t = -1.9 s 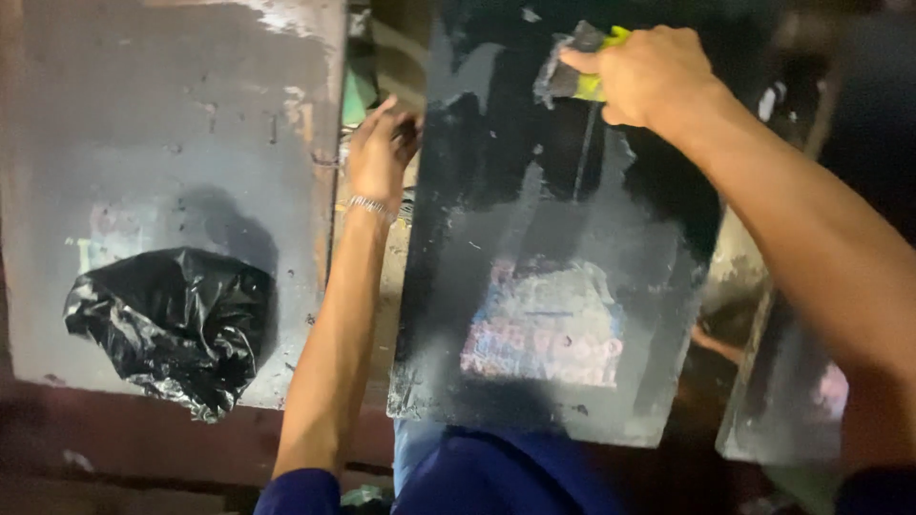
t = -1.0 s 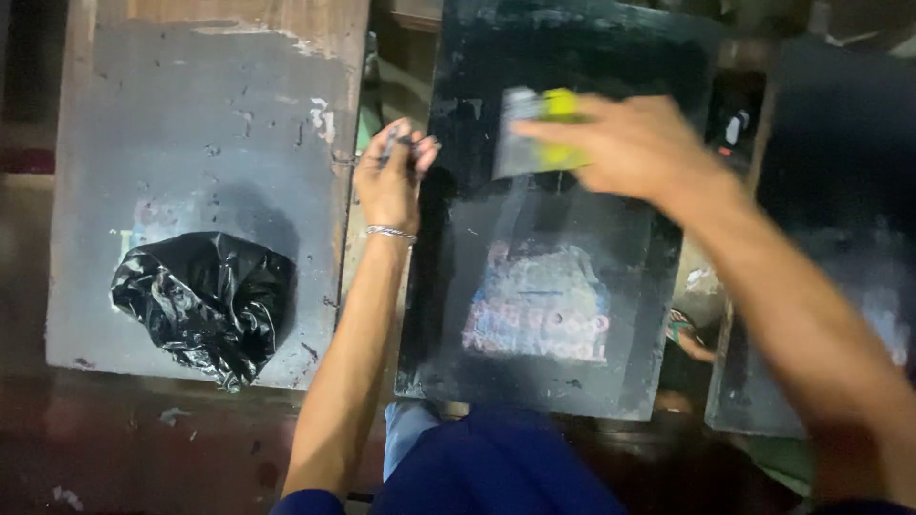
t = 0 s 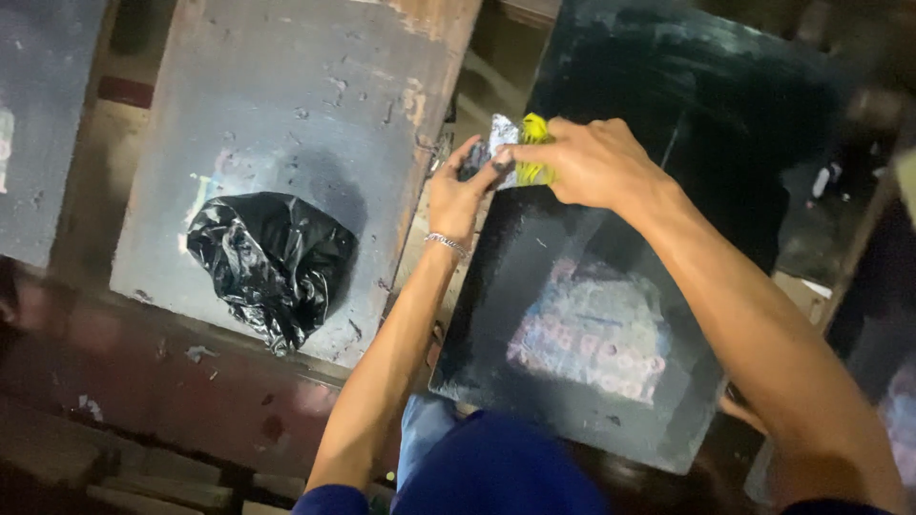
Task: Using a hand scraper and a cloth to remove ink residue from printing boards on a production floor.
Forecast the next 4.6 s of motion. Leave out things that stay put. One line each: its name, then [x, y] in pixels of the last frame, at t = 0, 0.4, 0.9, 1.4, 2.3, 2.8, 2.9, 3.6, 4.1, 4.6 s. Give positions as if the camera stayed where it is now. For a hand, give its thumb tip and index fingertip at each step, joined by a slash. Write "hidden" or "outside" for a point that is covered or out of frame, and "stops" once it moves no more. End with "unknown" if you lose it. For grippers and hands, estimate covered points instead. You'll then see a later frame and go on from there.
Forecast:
hand scraper with yellow-wrapped handle: [521, 150] [703, 202] [678, 206] [503, 205] [764, 287] [778, 101] [727, 67] [462, 241] [431, 444] [508, 502]
dark wad of ink residue: [471, 162] [492, 195] [444, 202] [417, 222] [485, 220] [462, 198] [454, 204] [399, 244] [372, 428] hidden
left hand: [508, 155]/[474, 134] [512, 179]/[507, 173] [458, 189]/[449, 183] [451, 213]/[428, 194] [489, 189]/[488, 190] [461, 172]/[462, 173] [451, 177]/[453, 178] [429, 243]/[412, 218] [402, 443]/[400, 421] [183, 273]/[196, 234]
right hand: [556, 184]/[508, 154] [737, 252]/[688, 200] [697, 245]/[655, 203] [532, 238]/[481, 204] [739, 315]/[756, 283] [795, 136]/[771, 79] [748, 103]/[715, 45] [502, 261]/[434, 217] [435, 482]/[432, 426] outside/[527, 473]

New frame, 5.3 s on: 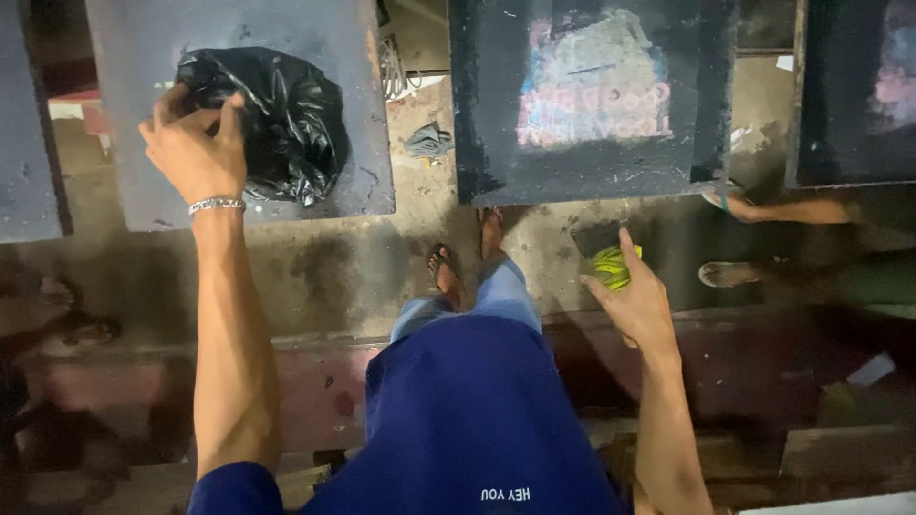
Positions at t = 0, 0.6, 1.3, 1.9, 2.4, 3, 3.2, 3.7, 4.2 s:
hand scraper with yellow-wrapped handle: [608, 256] [724, 196] [719, 173] [598, 172] [439, 210] [589, 224] [686, 177] [716, 156] [629, 133]
left hand: [240, 93]/[227, 115] [334, 149]/[250, 158] [691, 220]/[667, 230] [593, 220]/[573, 238] [444, 253]/[429, 264] [530, 237]/[529, 228] [624, 215]/[623, 222] [689, 192]/[700, 195] [620, 173]/[630, 181]
right hand: [587, 278]/[623, 226] [738, 248]/[716, 185] [738, 211]/[695, 185] [630, 189]/[580, 172] [462, 221]/[415, 207] [615, 258]/[568, 230] [712, 214]/[665, 176] [742, 185]/[697, 163] [659, 156]/[610, 140]

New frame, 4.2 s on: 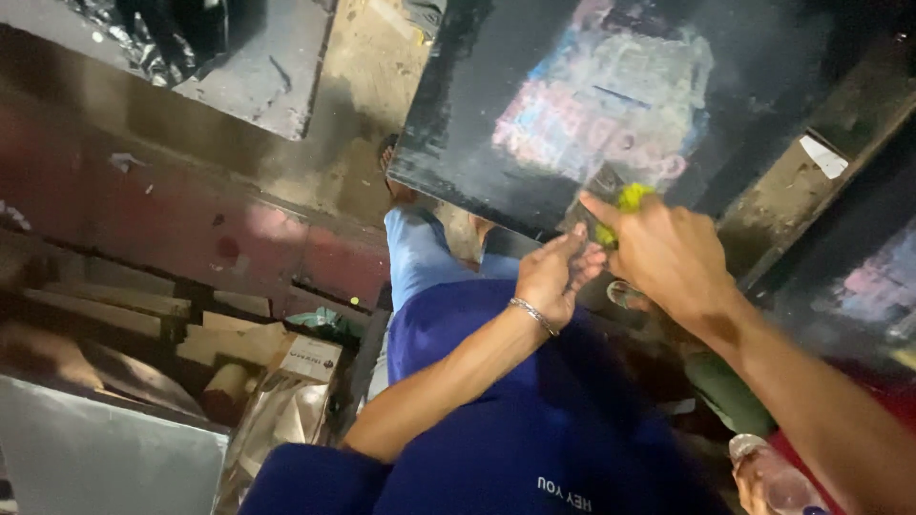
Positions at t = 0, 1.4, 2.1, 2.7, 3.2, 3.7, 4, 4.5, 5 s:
hand scraper with yellow-wrapped handle: [608, 210] [348, 199] [515, 261] [531, 230] [610, 145] outside [670, 82] [653, 146] [705, 185]
left hand: [580, 229]/[585, 238] outside [496, 235]/[492, 241] [511, 231]/[511, 248] [598, 148]/[585, 169] outside [652, 40]/[670, 11] outside outside
right hand: [619, 254]/[587, 203] [362, 255]/[337, 132] [484, 270]/[533, 233] [510, 235]/[537, 204] [588, 147]/[616, 114] [681, 47]/outside [662, 143]/[690, 26] [635, 196]/[691, 94] [672, 217]/[766, 154]

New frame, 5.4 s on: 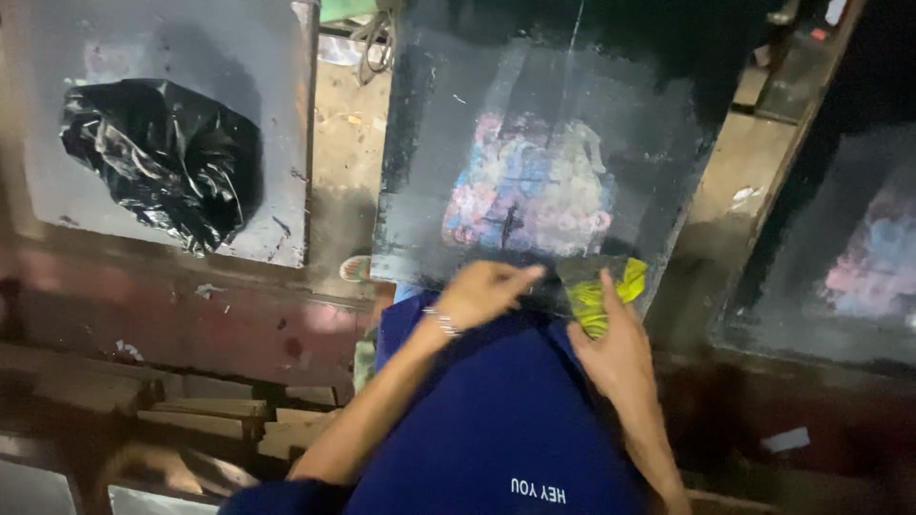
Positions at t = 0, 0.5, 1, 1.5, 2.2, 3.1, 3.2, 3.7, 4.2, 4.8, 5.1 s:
hand scraper with yellow-wrapped handle: [595, 292] [569, 295] [571, 269] [602, 117] [531, 282] [519, 287] [515, 282] [500, 226] [505, 67] [401, 329] [441, 304]
left hand: [538, 269]/[529, 287] [556, 290]/[554, 317] [552, 267]/[554, 296] [592, 109]/[584, 155] [383, 207]/[396, 205] [500, 289]/[505, 300] [507, 281]/[511, 290] [496, 232]/[499, 249] [502, 52]/[503, 75] [311, 271]/[327, 284] [106, 151]/[103, 136]
right hand: [570, 324]/[602, 271] [544, 322]/[565, 275] [545, 289]/[564, 241] [590, 153]/[607, 89] [524, 324]/[556, 221] [491, 316]/[506, 267] [485, 311]/[498, 263] [475, 251]/[487, 203] [509, 87]/[494, 67] [407, 369]/[401, 296] [421, 338]/[440, 278]

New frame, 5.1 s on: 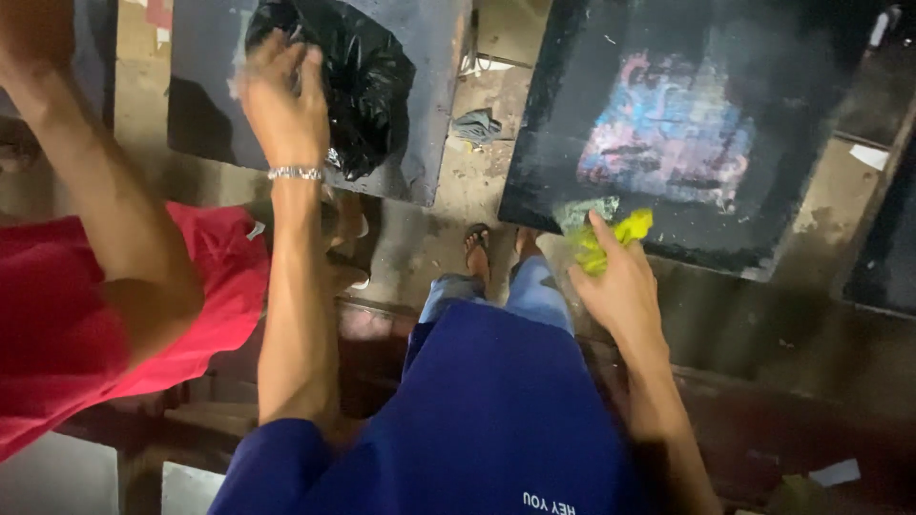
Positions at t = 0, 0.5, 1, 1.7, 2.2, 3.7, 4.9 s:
hand scraper with yellow-wrapped handle: [597, 233] [595, 220] [639, 75] [641, 227] [747, 270] outside [570, 213]
left hand: [313, 52]/[302, 45] [576, 230]/[571, 254] [649, 81]/[615, 133] [510, 123]/[515, 124] [319, 53]/[305, 39] [536, 82]/[492, 62] [292, 85]/[283, 69]
right hand: [576, 268]/[592, 210] [563, 236]/[583, 201] [632, 110]/[640, 62] [631, 265]/[628, 200] [728, 300]/[745, 253] [647, 47]/outside [558, 242]/[562, 194]

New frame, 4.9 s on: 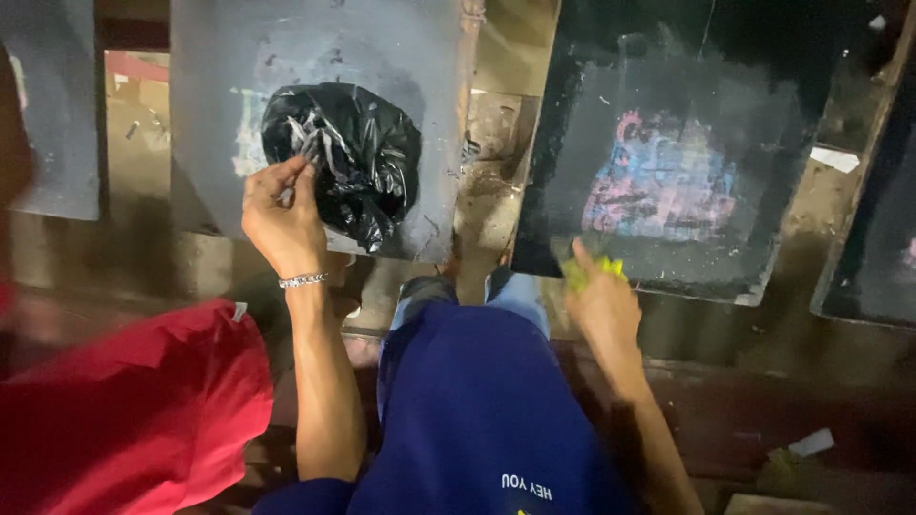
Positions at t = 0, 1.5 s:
hand scraper with yellow-wrapped handle: [581, 263] [514, 190]
left hand: [309, 173]/[300, 160] [390, 221]/[267, 185]
right hand: [573, 292]/[571, 244] [499, 219]/[499, 146]

